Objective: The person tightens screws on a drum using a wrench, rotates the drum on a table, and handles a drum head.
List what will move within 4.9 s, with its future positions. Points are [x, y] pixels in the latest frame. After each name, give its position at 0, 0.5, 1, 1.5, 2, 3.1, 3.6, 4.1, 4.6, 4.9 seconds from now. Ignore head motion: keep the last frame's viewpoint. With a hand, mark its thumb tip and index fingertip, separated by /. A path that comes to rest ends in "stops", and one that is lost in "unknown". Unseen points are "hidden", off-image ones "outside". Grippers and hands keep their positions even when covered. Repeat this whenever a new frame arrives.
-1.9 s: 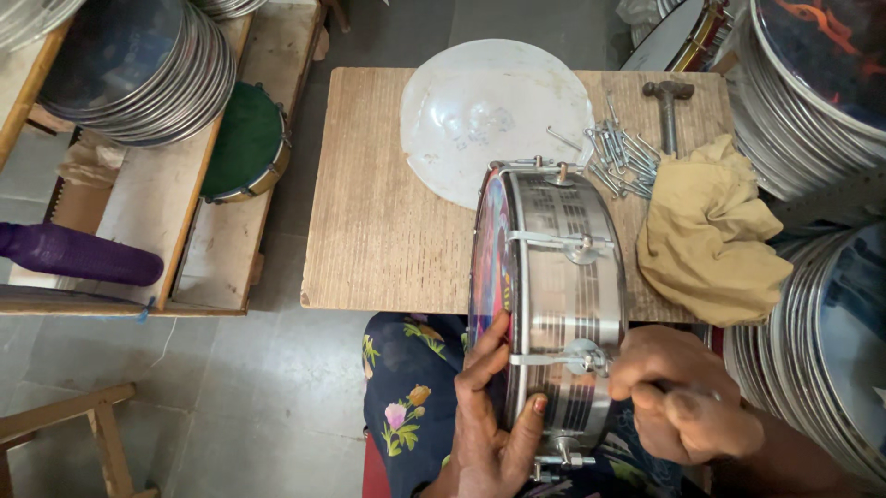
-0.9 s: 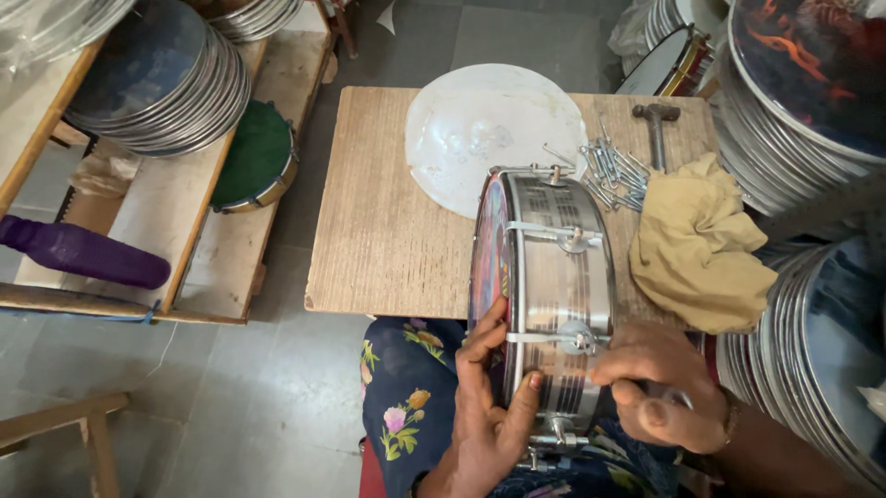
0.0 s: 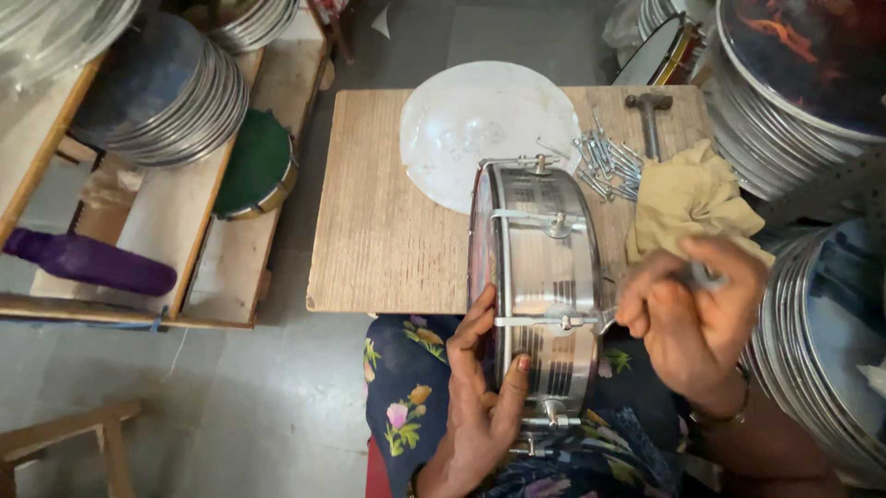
shiny steel drum: [539, 297] [540, 295] [538, 285] [538, 303] [533, 296] [536, 281] [538, 283] [543, 314] [524, 325] [485, 330]
silver open-end wrench: [656, 295] [615, 345] [605, 272] [614, 304] [622, 377] [628, 330] [611, 267] [595, 270] [679, 280] [605, 277]
left hand: [521, 358]/[491, 314] [522, 362]/[484, 296] [521, 362]/[490, 297] [515, 354]/[480, 289] [513, 355]/[479, 289] [522, 360]/[489, 296] [523, 352]/[490, 288] [541, 259]/[472, 191] [498, 275]/[464, 215] [427, 313]/[397, 254]
right hand: [658, 284]/[677, 239] [580, 347]/[590, 348] [598, 259]/[604, 207] [622, 284]/[642, 240] [591, 382]/[611, 399] [634, 341]/[675, 330] [610, 245]/[629, 191] [594, 242]/[607, 188] [713, 245]/[733, 182] [601, 234]/[591, 234]

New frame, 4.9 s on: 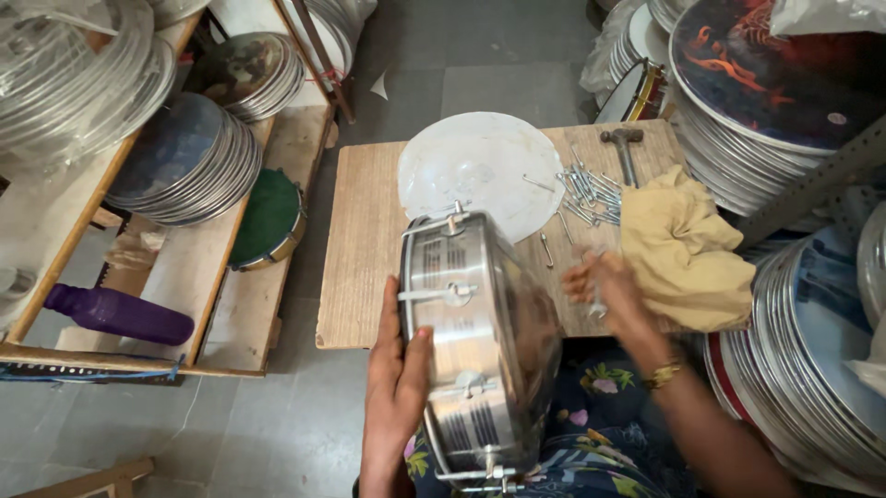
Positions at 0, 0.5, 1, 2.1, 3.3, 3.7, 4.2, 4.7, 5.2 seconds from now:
shiny steel drum: [478, 349] [458, 349] [469, 343] [517, 300] [501, 286] [506, 285] [523, 285] [529, 288] [535, 293]
silver open-end wrench: [597, 299] hidden hidden hidden [628, 293] [586, 315] [614, 307] [602, 362] [596, 290]
left hand: [422, 335]/[393, 282] [389, 353]/[362, 304] [400, 365]/[371, 314] [470, 322]/[435, 276] [479, 336]/[451, 315] [485, 337]/[457, 315] [504, 345]/[469, 301] [504, 355]/[474, 305] [508, 365]/[480, 316]
right hand: [589, 257]/[580, 259] [526, 272]/[514, 284] [536, 273]/[530, 279] [557, 263]/[551, 256] [659, 286]/[661, 247] [588, 323]/[594, 284] [617, 312]/[638, 269] [573, 375]/[590, 347] [613, 246]/[598, 231]

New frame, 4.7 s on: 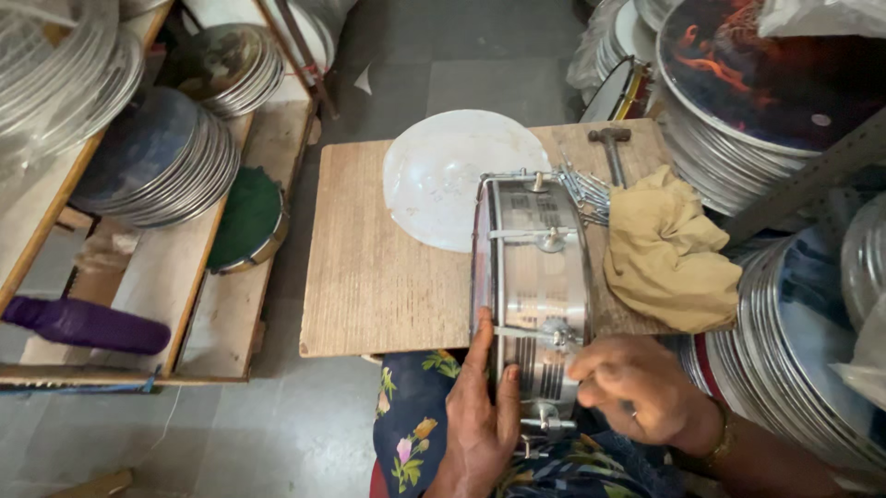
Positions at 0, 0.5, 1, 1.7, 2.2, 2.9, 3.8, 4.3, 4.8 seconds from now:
silver open-end wrench: [609, 379] [600, 304] [608, 362] [596, 351] [624, 366] [612, 363] [581, 279] [601, 324] [600, 362]
right hand: [579, 390]/[599, 365] [617, 260]/[602, 244] [611, 355]/[600, 362] [593, 341]/[586, 328] [616, 383]/[604, 371] [597, 373]/[598, 372] [585, 247]/[576, 217] [598, 310]/[597, 280] [586, 366]/[581, 364]

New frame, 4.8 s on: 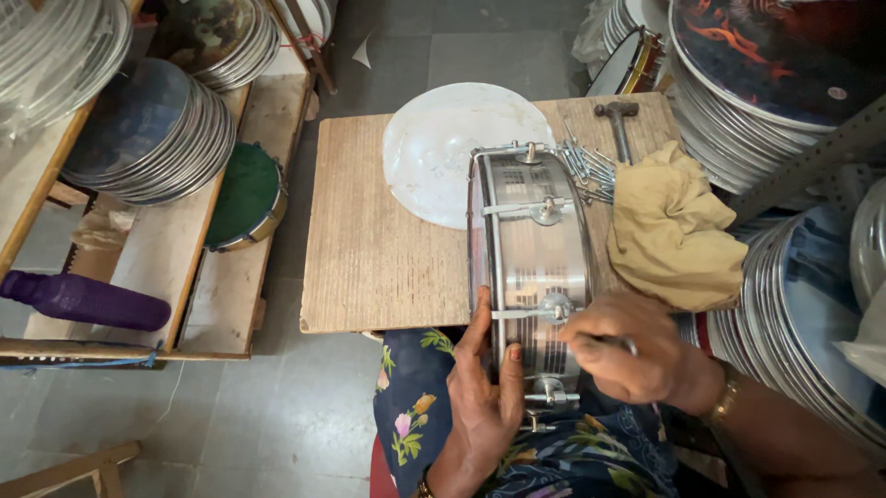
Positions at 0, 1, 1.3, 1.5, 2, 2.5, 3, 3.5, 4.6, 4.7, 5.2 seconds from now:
silver open-end wrench: [602, 338] [637, 275] [596, 324] [596, 271] [601, 281] [599, 325] [605, 324] [622, 289] [604, 312] [604, 269] [616, 329]
right hand: [587, 342]/[582, 340] [641, 260]/[665, 209] [592, 316]/[596, 293] [603, 249]/[600, 197] [600, 268]/[608, 212] [587, 313]/[590, 306] [595, 333]/[605, 318] [620, 283]/[632, 234] [608, 304]/[612, 275] [607, 257]/[602, 212] [595, 330]/[595, 330]

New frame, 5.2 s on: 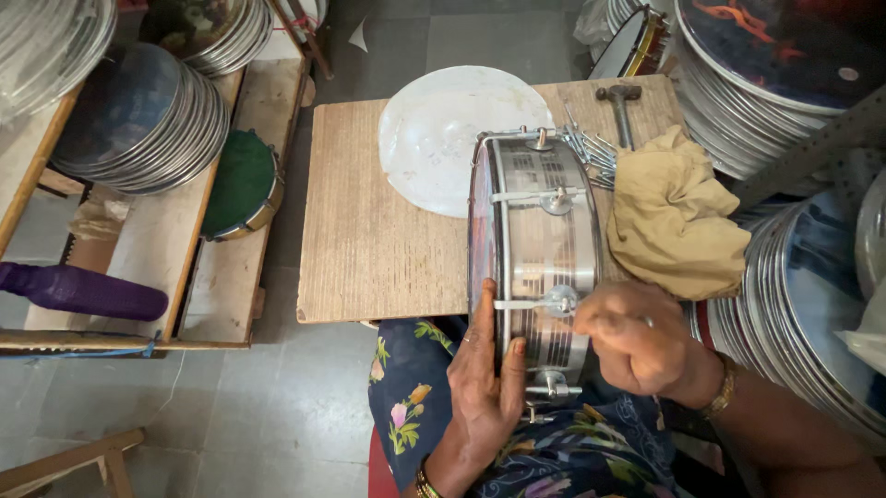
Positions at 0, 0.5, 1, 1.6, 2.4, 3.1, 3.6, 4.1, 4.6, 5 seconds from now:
silver open-end wrench: [612, 317] [622, 298] [610, 277] [630, 328] [618, 330] [625, 281] [611, 267] [623, 318] [611, 250] [622, 317]
right hand: [591, 318]/[591, 317] [633, 292]/[643, 254] [607, 269]/[611, 233] [609, 337]/[598, 332] [606, 330]/[601, 328] [629, 276]/[636, 232] [607, 260]/[618, 219] [596, 326]/[600, 326] [607, 235]/[606, 189] [600, 322]/[607, 318]

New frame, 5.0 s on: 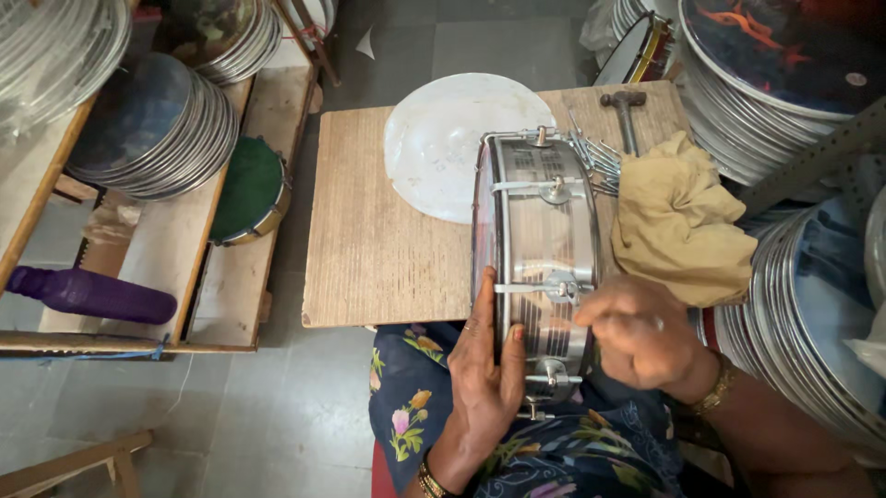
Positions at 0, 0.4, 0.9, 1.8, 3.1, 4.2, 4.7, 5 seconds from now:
shiny steel drum: [537, 260] [535, 253] [539, 259] [531, 263] [530, 262] [479, 309] [472, 309] [493, 295]
silver open-end wrench: [619, 311] [610, 296] [589, 235] [587, 297] [583, 269] hidden hidden hidden
left hand: [513, 325]/[482, 272] [514, 320]/[482, 264] [513, 325]/[481, 272] [506, 304]/[506, 250] [497, 310]/[457, 249] [416, 328]/[385, 281] [400, 339]/[379, 298] [426, 354]/[402, 311]
right hand: [598, 317]/[603, 311] [597, 298]/[605, 294] [577, 216]/[575, 160] [587, 292]/[590, 277] [572, 273]/[569, 199] [554, 280]/[542, 283] [545, 255]/[529, 260] [548, 246]/[534, 252]

